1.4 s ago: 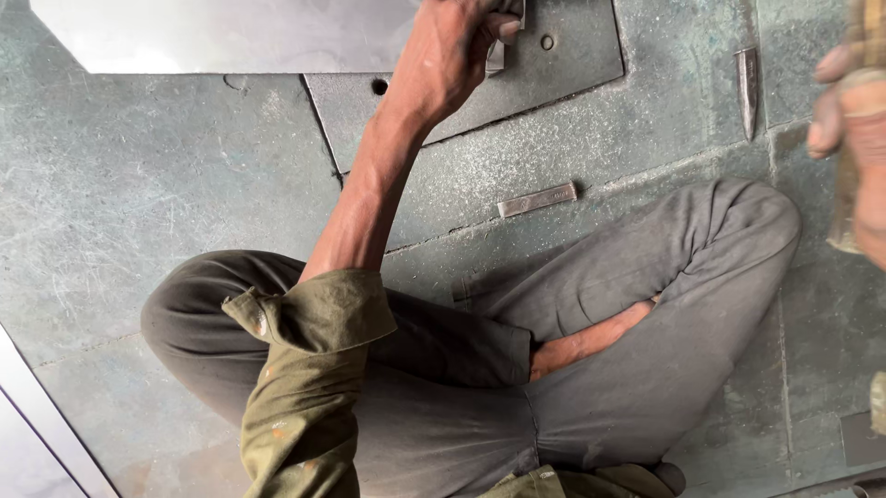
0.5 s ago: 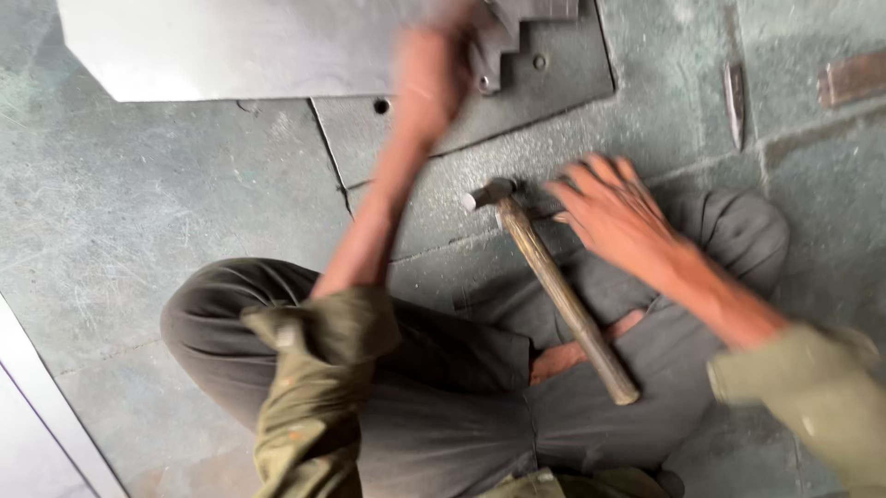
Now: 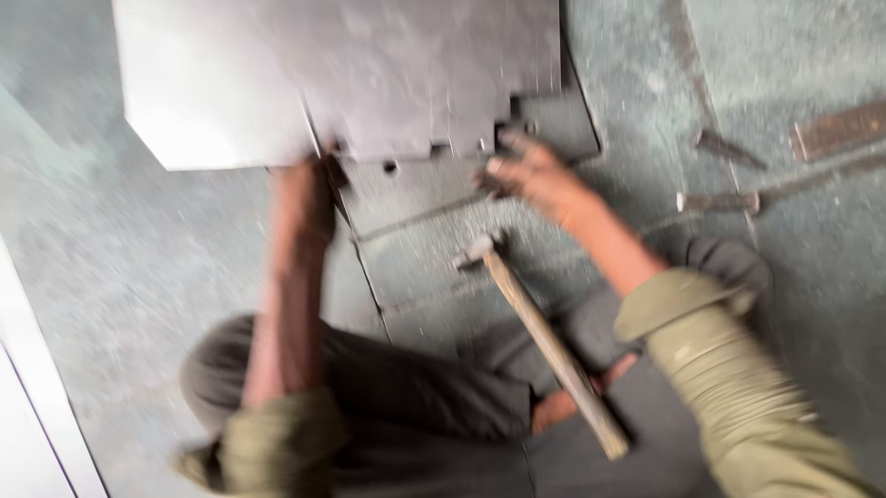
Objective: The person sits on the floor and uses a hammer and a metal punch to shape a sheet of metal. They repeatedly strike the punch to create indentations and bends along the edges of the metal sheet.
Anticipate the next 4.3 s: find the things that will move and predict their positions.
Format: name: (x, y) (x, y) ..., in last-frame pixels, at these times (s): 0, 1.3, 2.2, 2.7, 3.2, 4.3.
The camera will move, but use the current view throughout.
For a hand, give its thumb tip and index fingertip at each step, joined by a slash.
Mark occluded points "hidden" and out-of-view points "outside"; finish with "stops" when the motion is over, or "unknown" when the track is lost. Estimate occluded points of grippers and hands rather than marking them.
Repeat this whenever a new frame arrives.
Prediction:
ball-peen hammer with wooden handle: (545, 340) (545, 340) (545, 136) (568, 304) (528, 354) (690, 191)
thin pointed metal punch: (318, 145) (404, 112) (447, 121) (433, 135) (277, 62) (432, 126)
large notched metal sheet: (339, 76) (362, 99) (351, 112) (351, 112) (367, 101) (404, 115)
left hand: (322, 127)/(341, 136) (397, 98)/(410, 102) (440, 129)/(454, 119) (445, 149)/(457, 120) (221, 75)/(214, 42) (438, 122)/(443, 122)
right hand: (492, 156)/(495, 126) (469, 151)/(460, 168) (554, 181)/(565, 148) (514, 274)/(536, 248) (438, 143)/(434, 156) (581, 234)/(587, 174)

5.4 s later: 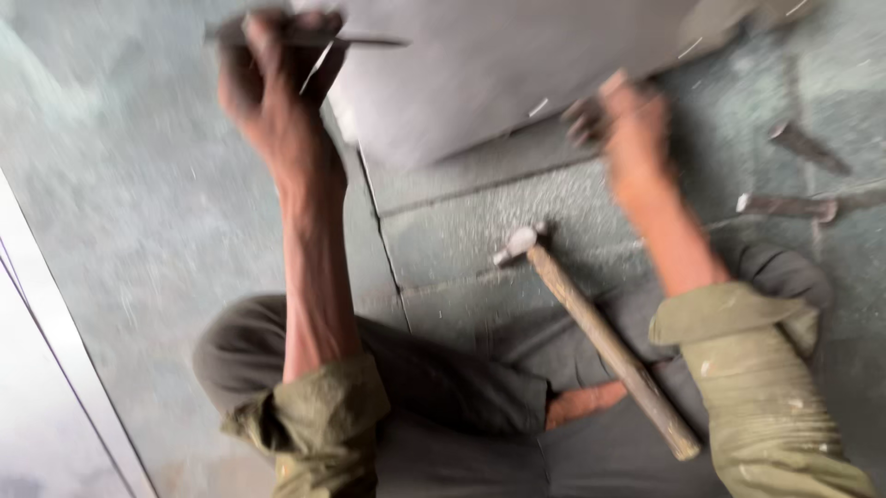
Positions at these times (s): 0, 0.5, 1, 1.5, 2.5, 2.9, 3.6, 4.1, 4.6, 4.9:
ball-peen hammer with wooden handle: (598, 336) (598, 336) (640, 270) (782, 129) (578, 137) (558, 131) (490, 80) (566, 59) (659, 75) (654, 61)
thin pointed metal punch: (312, 39) (459, 69) (490, 79) (515, 106) (390, 189) (399, 172) (416, 174) (424, 172) (401, 171) (407, 145)
large notched metal sheet: (512, 62) (514, 61) (504, 105) (504, 105) (522, 19) (512, 39) (492, 44) (498, 48) (456, 44) (459, 32)
left hand: (263, 30)/(289, 17) (446, 48)/(457, 53) (489, 62)/(495, 68) (523, 93)/(521, 73) (430, 192)/(419, 196) (421, 193)/(424, 204) (448, 188)/(444, 183) (445, 182)/(439, 188) (437, 165)/(442, 144) (446, 151)/(447, 120)
right hand: (609, 69)/(594, 88) (657, 36)/(642, 45) (609, 278)/(630, 212) (686, 209)/(710, 127) (573, 168)/(579, 110) (548, 152)/(530, 112) (490, 107)/(459, 64) (552, 78)/(539, 46) (643, 86)/(632, 34) (664, 74)/(658, 37)

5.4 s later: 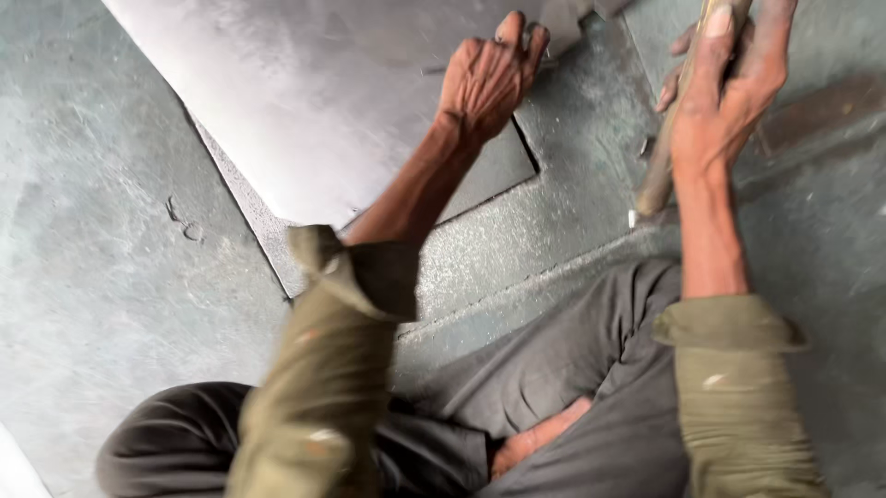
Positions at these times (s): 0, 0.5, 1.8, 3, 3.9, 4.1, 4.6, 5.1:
ball-peen hammer with wooden handle: (696, 83) (517, 125) (400, 141) (445, 395) (445, 395) (445, 395) (445, 395) (515, 158)
thin pointed metal punch: (478, 66) (349, 209) (352, 219) (313, 196) (200, 211) (195, 207) (85, 263) (85, 267)
large notched metal sheet: (346, 76) (278, 121) (261, 144) (272, 64) (231, 62) (233, 52) (266, 73) (251, 94)
left hand: (502, 50)/(523, 21) (361, 182)/(376, 159) (356, 214)/(351, 235) (338, 208)/(341, 207) (232, 180)/(229, 193) (225, 181)/(223, 190) (100, 234)/(108, 259) (57, 209)/(80, 224)
right hand: (719, 14)/outside (546, 106)/(537, 62) (467, 140)/(436, 100) (555, 199)/(559, 171) (506, 58)/(518, 62) (501, 57)/(513, 60) (481, 269)/(495, 229) (555, 137)/(541, 78)

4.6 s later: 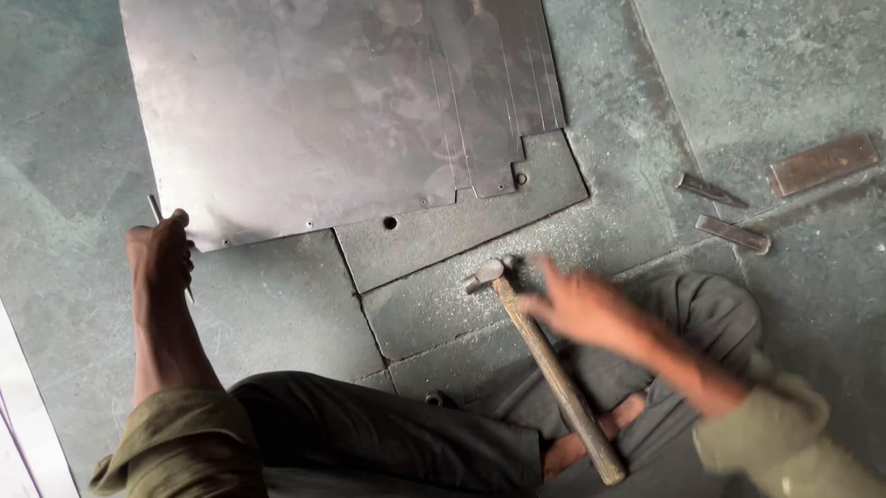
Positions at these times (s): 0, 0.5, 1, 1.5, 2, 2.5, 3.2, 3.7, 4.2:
ball-peen hammer with wooden handle: (551, 367) (610, 163) (596, 173) (544, 283) (615, 246) (609, 247) (609, 247) (609, 247) (618, 248)
thin pointed metal punch: (170, 246) (159, 255) (156, 243) (127, 207) (416, 195) (498, 182) (348, 156) (421, 136) (436, 146)
large notched metal sheet: (346, 104) (325, 122) (322, 139) (328, 110) (241, 123) (253, 171) (283, 167) (277, 186) (273, 192)
left hand: (188, 222)/(189, 246) (149, 200)/(164, 216) (129, 200)/(153, 209) (121, 165)/(135, 189) (422, 165)/(437, 168) (475, 137)/(512, 129) (345, 124)/(351, 122) (409, 114)/(420, 122) (437, 131)/(441, 139)
right hand: (534, 286)/(547, 252) (618, 168)/(611, 116) (591, 172)/(573, 138) (538, 266)/(540, 221) (604, 193)/(600, 178) (481, 390)/(470, 390) (506, 153)/(501, 152) (508, 142)/(500, 144) (603, 227)/(620, 201)

